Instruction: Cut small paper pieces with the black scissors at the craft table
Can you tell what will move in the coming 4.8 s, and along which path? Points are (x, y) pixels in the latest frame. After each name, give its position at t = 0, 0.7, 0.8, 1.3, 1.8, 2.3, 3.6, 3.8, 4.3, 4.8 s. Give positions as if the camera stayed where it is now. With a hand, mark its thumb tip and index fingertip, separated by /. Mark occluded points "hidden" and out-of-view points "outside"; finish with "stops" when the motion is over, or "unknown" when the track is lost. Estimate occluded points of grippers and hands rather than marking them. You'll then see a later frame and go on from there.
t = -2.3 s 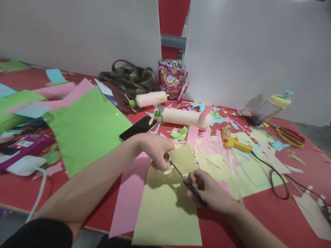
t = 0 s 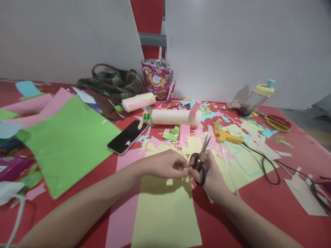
black-handled scissors: (200, 159) (203, 158) (203, 158) (202, 158) (205, 156) (206, 155) (193, 163) (189, 168) stops
small yellow paper piece: (187, 169) (190, 162) (190, 162) (189, 167) (190, 164) (191, 164) (179, 136) (180, 139) (183, 147) (183, 148)
left hand: (186, 174)/(182, 178) (190, 163)/(184, 173) (190, 164)/(185, 174) (190, 172)/(181, 179) (189, 165)/(182, 175) (192, 165)/(184, 177) (179, 139)/(172, 149) (180, 141)/(172, 151) (182, 148)/(174, 158) (181, 150)/(175, 159)
right hand: (190, 171)/(201, 163) (191, 165)/(201, 159) (192, 164)/(202, 159) (191, 167)/(202, 162) (194, 162)/(205, 159) (194, 164)/(205, 159) (197, 176)/(196, 167) (202, 189)/(190, 171) (200, 184)/(190, 171) (201, 182)/(191, 171)

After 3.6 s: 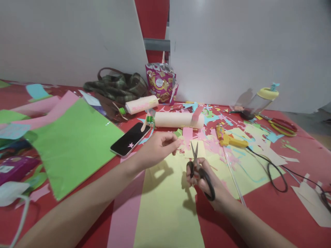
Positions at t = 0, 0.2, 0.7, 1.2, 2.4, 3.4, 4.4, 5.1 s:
small yellow paper piece: (183, 140) (183, 143) (187, 150) (186, 151) (186, 151) (186, 151) (187, 153) (189, 155)
left hand: (183, 142)/(175, 153) (183, 144)/(175, 155) (185, 152)/(177, 162) (185, 154)/(178, 162) (185, 152)/(176, 162) (184, 154)/(176, 163) (187, 156)/(180, 166) (190, 155)/(184, 168)
right hand: (201, 182)/(199, 171) (206, 195)/(194, 176) (205, 190)/(194, 175) (205, 188)/(195, 176) (201, 184)/(194, 175) (201, 185)/(195, 174) (201, 185)/(195, 174) (204, 182)/(195, 173)

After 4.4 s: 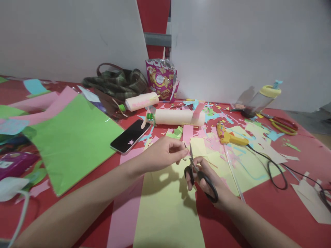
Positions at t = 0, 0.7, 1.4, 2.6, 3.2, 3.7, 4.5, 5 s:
black-handled scissors: (193, 168) (195, 165) (196, 166) (194, 168) (193, 169) (192, 170) (193, 170) (207, 158)
small yellow paper piece: (188, 150) (190, 152) (191, 152) (191, 153) (190, 153) (190, 153) (190, 153) (192, 159)
left hand: (188, 152)/(181, 163) (191, 152)/(185, 165) (195, 153)/(188, 166) (194, 154)/(187, 168) stops
right hand: (203, 182)/(196, 171) (205, 179)/(196, 170) (204, 177)/(196, 169) (201, 175)/(195, 173) (195, 176)/(194, 173) (191, 176)/(194, 174) (189, 176)/(194, 174) (203, 163)/(207, 162)

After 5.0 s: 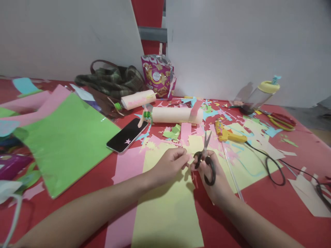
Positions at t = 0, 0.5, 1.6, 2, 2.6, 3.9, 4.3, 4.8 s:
black-handled scissors: (204, 156) (207, 155) (199, 159) (192, 164) (191, 165) (190, 166) stops
small yellow paper piece: (190, 157) (194, 163) (187, 145) (185, 142) (186, 146) (186, 148) stops
left hand: (190, 156)/(184, 168) (194, 166)/(187, 175) (187, 147)/(184, 160) (185, 143)/(181, 157) (186, 148)/(181, 160) (185, 151)/(176, 161) stops
right hand: (201, 162)/(205, 160) (195, 165)/(206, 157) (194, 166)/(200, 161) (199, 176)/(195, 168) (199, 179)/(193, 170) (199, 179)/(194, 172) (197, 177)/(193, 172) (194, 176)/(193, 173)

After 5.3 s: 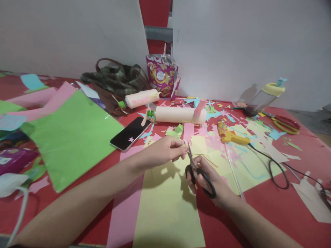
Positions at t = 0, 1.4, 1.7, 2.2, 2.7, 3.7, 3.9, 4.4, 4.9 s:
black-handled scissors: (193, 167) (195, 164) (193, 164) (192, 166) (192, 166) (209, 156) (208, 156) (206, 157) (209, 156)
small yellow paper piece: (188, 147) (191, 151) (190, 151) (189, 152) (189, 152) (198, 163) (198, 165) (195, 163) (193, 156)
left hand: (190, 149)/(181, 161) (195, 151)/(191, 166) (193, 151)/(188, 166) (191, 152)/(189, 166) (191, 152)/(189, 166) (198, 165)/(194, 178) (199, 167)/(194, 180) (195, 163)/(192, 173) (191, 157)/(186, 167)
right hand: (199, 175)/(196, 171) (201, 174)/(198, 172) (198, 174)/(195, 172) (195, 172)/(195, 172) (192, 171)/(194, 172) (199, 164)/(208, 157) stops

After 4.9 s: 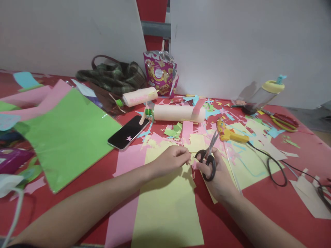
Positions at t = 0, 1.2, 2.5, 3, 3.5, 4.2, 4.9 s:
black-handled scissors: (208, 154) (193, 162) (191, 163) (191, 164) (191, 165) (191, 164) (192, 163)
small yellow paper piece: (191, 155) (188, 142) (188, 144) (187, 145) (185, 145) (187, 146) (189, 147)
left hand: (190, 156)/(185, 166) (189, 146)/(181, 155) (188, 147)/(178, 156) (187, 147)/(177, 156) (186, 147)/(177, 157) (188, 148)/(181, 158) (190, 148)/(186, 160)
right hand: (197, 164)/(206, 157) (200, 178)/(195, 169) (199, 174)/(194, 172) (198, 175)/(195, 171) (195, 173)/(195, 172) (198, 173)/(196, 172) (200, 172)/(195, 171)

